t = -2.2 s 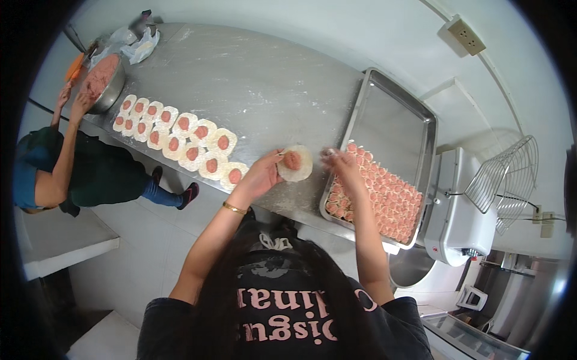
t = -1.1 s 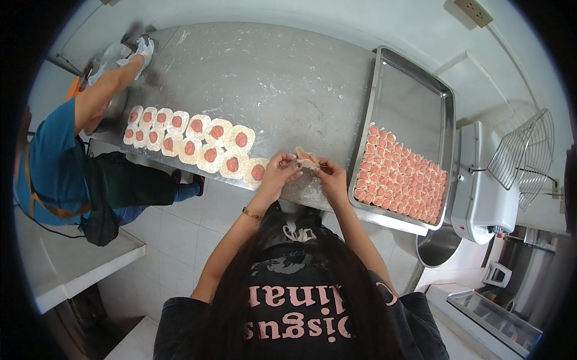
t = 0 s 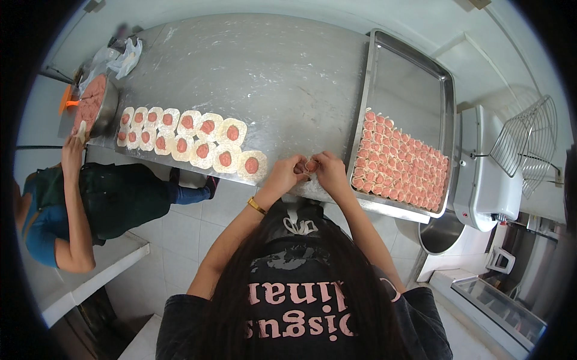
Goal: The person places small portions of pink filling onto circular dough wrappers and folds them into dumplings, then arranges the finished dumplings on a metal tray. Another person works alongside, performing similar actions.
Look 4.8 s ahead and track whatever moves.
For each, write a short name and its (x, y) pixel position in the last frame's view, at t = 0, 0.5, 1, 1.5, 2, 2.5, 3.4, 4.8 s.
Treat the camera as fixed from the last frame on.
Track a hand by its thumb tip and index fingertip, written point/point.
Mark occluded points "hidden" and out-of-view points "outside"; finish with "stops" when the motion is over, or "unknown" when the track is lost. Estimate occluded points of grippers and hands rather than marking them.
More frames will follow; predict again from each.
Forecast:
dumpling wrapper with pink filling: (309, 166) (310, 166) (309, 163) (313, 165) (315, 162) (311, 162) (398, 122) (396, 127)
dumpling wrapper with pink filling: (233, 132) (233, 132) (233, 132) (233, 132) (233, 132) (233, 132) (267, 123) (292, 123)
left hand: (309, 175)/(304, 164) (309, 172)/(304, 163) (308, 171)/(306, 163) (309, 170)/(308, 159) (311, 170)/(310, 160) (287, 155)/(286, 148) (256, 115)/(255, 111) (279, 118)/(284, 115)
right hand: (318, 165)/(314, 159) (318, 169)/(313, 159) (318, 166)/(314, 160) (322, 168)/(317, 158) (322, 165)/(320, 154) (321, 167)/(315, 153) (395, 123)/(389, 115) (369, 117)/(367, 107)

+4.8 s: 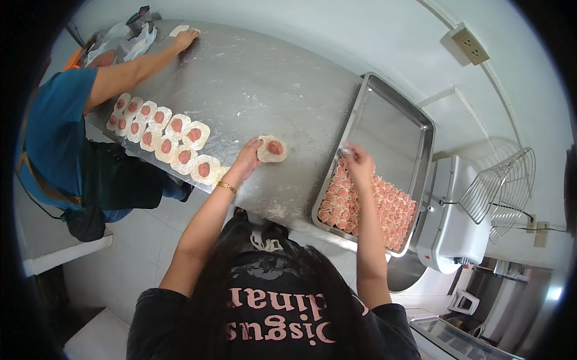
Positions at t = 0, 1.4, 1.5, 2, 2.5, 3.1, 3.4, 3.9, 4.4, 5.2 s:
dumpling wrapper with pink filling: (272, 148) (278, 169) (279, 170) (279, 185) (279, 187) (278, 186) (280, 188) (281, 189) (353, 173) (376, 162)
dumpling wrapper with pink filling: (195, 134) (195, 134) (195, 134) (195, 134) (195, 134) (195, 134) (195, 134) (195, 134) (195, 134) (211, 131)
left hand: (262, 141)/(267, 139) (269, 172)/(268, 164) (270, 176)/(269, 167) (275, 187)/(271, 177) (277, 192)/(273, 185) (277, 194)/(277, 184) (276, 192)/(276, 183) (255, 173)/(256, 166) (186, 135)/(178, 137) (200, 128)/(203, 126)
right hand: (346, 155)/(346, 145) (289, 174)/(292, 165) (285, 178)/(287, 168) (283, 185)/(283, 177) (288, 187)/(284, 181) (286, 191)/(282, 182) (288, 192)/(283, 180) (285, 193)/(283, 183) (352, 179)/(356, 168) (373, 166)/(373, 159)

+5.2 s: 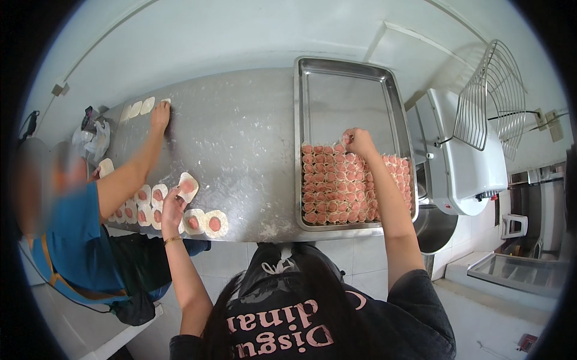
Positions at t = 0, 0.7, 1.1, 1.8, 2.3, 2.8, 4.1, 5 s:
dumpling wrapper with pink filling: (187, 187) (220, 187) (237, 189) (256, 197) (256, 199) (257, 200) (267, 209) (261, 210)
left hand: (177, 189)/(179, 186) (208, 190)/(210, 187) (224, 191)/(228, 184) (246, 195)/(250, 188) (244, 205)/(242, 193) (250, 204)/(250, 199) (263, 217)/(258, 206) (261, 215)/(256, 207)
right hand: (348, 144)/(345, 137) (355, 150)/(345, 143) (355, 148)/(343, 140) (270, 181)/(266, 183) (270, 194)/(269, 190) (265, 200)/(264, 194) (275, 210)/(268, 201) (272, 209)/(262, 201)

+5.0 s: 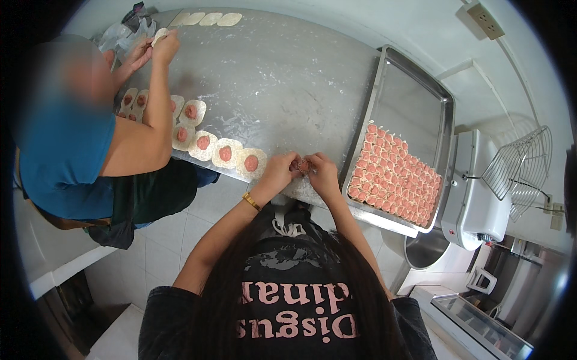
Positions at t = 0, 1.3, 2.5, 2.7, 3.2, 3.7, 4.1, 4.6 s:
dumpling wrapper with pink filling: (302, 166) (311, 162) (312, 160) (311, 162) (359, 143) (406, 142) (407, 148) (408, 150)
dumpling wrapper with pink filling: (191, 112) (191, 112) (191, 112) (191, 112) (191, 112) (195, 109) (207, 100) (268, 121)
left hand: (300, 171)/(298, 162) (308, 169)/(304, 161) (207, 131)/(203, 129) (193, 117)/(185, 115) (181, 119)/(172, 121) (183, 114)/(176, 119) (187, 104)/(192, 99) (245, 123)/(252, 117)
right hand: (312, 170)/(306, 158) (319, 166)/(314, 155) (316, 164)/(311, 156) (316, 166)/(311, 157) (358, 148)/(360, 138) (404, 146)/(405, 139) (407, 152)/(406, 145) (409, 152)/(406, 145)

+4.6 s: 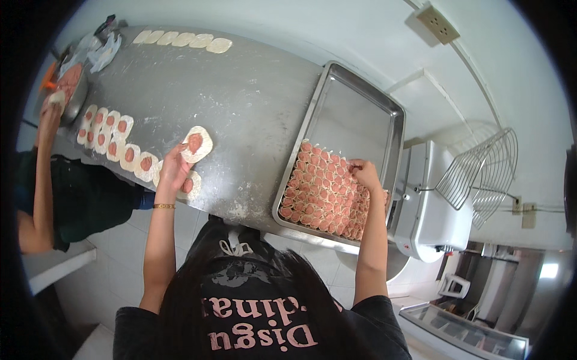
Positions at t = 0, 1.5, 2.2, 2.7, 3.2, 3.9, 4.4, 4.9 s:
dumpling wrapper with pink filling: (196, 144) (237, 177) (238, 172) (239, 185) (239, 191) stops
left hand: (183, 145)/(191, 140) (226, 174)/(230, 167) (226, 177)/(227, 167) (231, 190)/(229, 185) (238, 197)/(235, 184) (238, 197)/(235, 188) stops
right hand: (353, 169)/(350, 161) (248, 179)/(247, 172) (243, 183)/(244, 173) (245, 191)/(247, 175) (250, 194)/(247, 182) stops

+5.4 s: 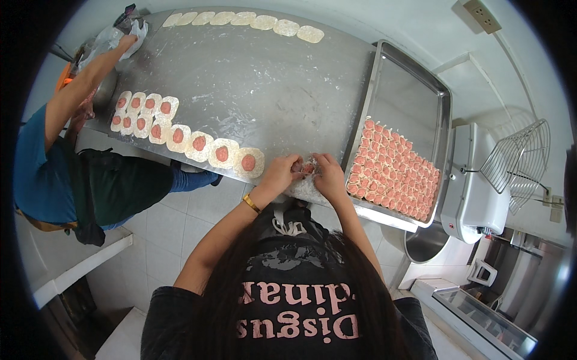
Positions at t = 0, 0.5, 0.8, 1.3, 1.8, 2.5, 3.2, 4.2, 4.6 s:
dumpling wrapper with pink filling: (307, 167) (307, 166) (308, 165) (305, 165) (414, 137) (406, 141) stops
dumpling wrapper with pink filling: (249, 162) (249, 162) (249, 162) (249, 162) (249, 162) (249, 162) (247, 162) (277, 163) (280, 166)
left hand: (301, 173)/(299, 164) (304, 172)/(303, 162) (304, 171)/(304, 161) (253, 175)/(248, 170) (229, 177)/(221, 176) (231, 172)/(224, 174) (223, 168)/(222, 163) (251, 161)/(255, 156) (252, 164)/(256, 159)
right hand: (317, 170)/(313, 158) (314, 170)/(311, 160) (314, 169)/(312, 159) (312, 170)/(302, 160) (414, 143)/(414, 132) (408, 146)/(403, 136) (407, 142)/(402, 137) (415, 148)/(409, 136) (412, 148)/(405, 137)

